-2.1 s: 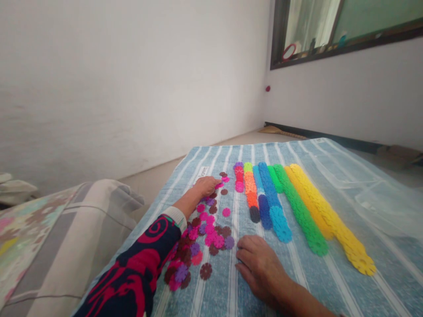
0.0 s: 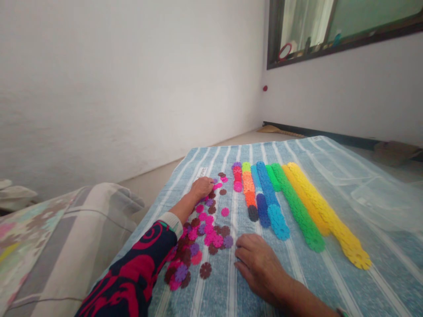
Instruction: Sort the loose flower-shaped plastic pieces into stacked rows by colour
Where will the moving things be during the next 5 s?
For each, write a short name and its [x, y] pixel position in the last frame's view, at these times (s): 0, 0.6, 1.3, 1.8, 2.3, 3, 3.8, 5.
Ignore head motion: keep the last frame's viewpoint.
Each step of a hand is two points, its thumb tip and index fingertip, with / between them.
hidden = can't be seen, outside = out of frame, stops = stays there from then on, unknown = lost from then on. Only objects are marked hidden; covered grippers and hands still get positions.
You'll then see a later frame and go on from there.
pink flower-shaped piece: [218, 186] [219, 185] [219, 186] [237, 186] [238, 186] [238, 186] [238, 186] hidden
pink flower-shaped piece: [224, 180] [224, 180] [224, 180] hidden hidden hidden [221, 179] [239, 188]
left hand: [212, 185]/[215, 186] [215, 188]/[216, 186] [218, 188]/[219, 187] [232, 188]/[231, 187] [230, 185]/[232, 183] [227, 179]/[222, 180] [221, 180]/[222, 183] [236, 190]/[238, 191]

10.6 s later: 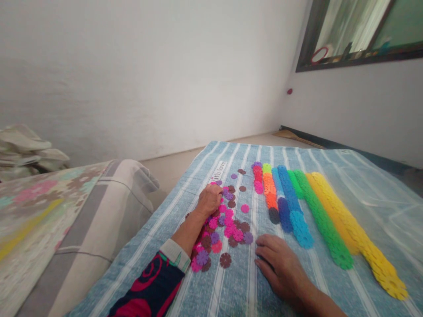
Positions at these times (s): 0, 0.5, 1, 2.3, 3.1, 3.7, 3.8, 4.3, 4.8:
pink flower-shaped piece: hidden hidden hidden [224, 191] [222, 190] [232, 194] [232, 195] [233, 197] [257, 185]
left hand: [219, 194]/[223, 196] [223, 196]/[230, 198] [222, 196]/[230, 187] [225, 193]/[224, 193] [222, 191]/[221, 192] [232, 198]/[228, 200] [232, 199]/[228, 201] [234, 201]/[230, 203] [228, 190]/[225, 195]
right hand: [260, 258]/[255, 261] [258, 256]/[253, 258] [232, 214]/[226, 212] [243, 198]/[240, 200] [239, 197]/[237, 200] [237, 197]/[234, 199] [237, 198]/[232, 199] [236, 200]/[231, 200] [262, 187]/[259, 193]

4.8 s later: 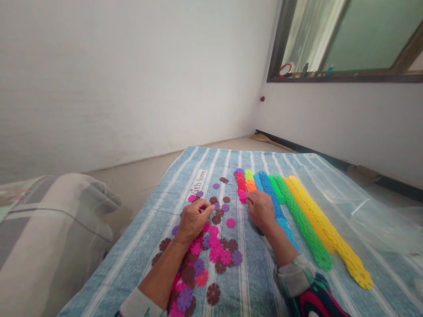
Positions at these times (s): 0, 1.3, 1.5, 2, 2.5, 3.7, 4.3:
left hand: [213, 206]/[209, 213] [189, 200]/[190, 202] [196, 202]/[197, 205] [198, 207]/[201, 211] [206, 208]/[208, 209] [215, 208]/[214, 208] [223, 207]/[226, 207]
right hand: [248, 198]/[246, 205] [235, 206]/[234, 214] [234, 209]/[233, 217] [237, 243]/[233, 253] [240, 250]/[234, 260] stops

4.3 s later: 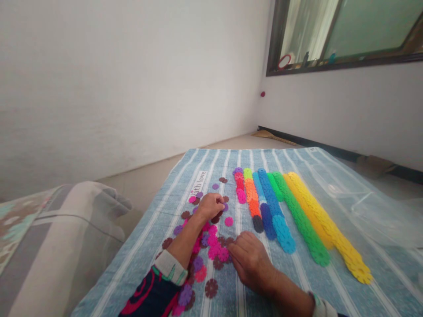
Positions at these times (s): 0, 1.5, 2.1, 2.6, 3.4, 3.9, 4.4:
purple flower-shaped piece: [221, 202] [232, 173] stops
left hand: [222, 207]/[224, 207] [229, 176]/[229, 174] [228, 176]/[229, 174] [229, 175]/[229, 173] [228, 174]/[229, 173] [228, 175]/[228, 173] [229, 177]/[229, 176]

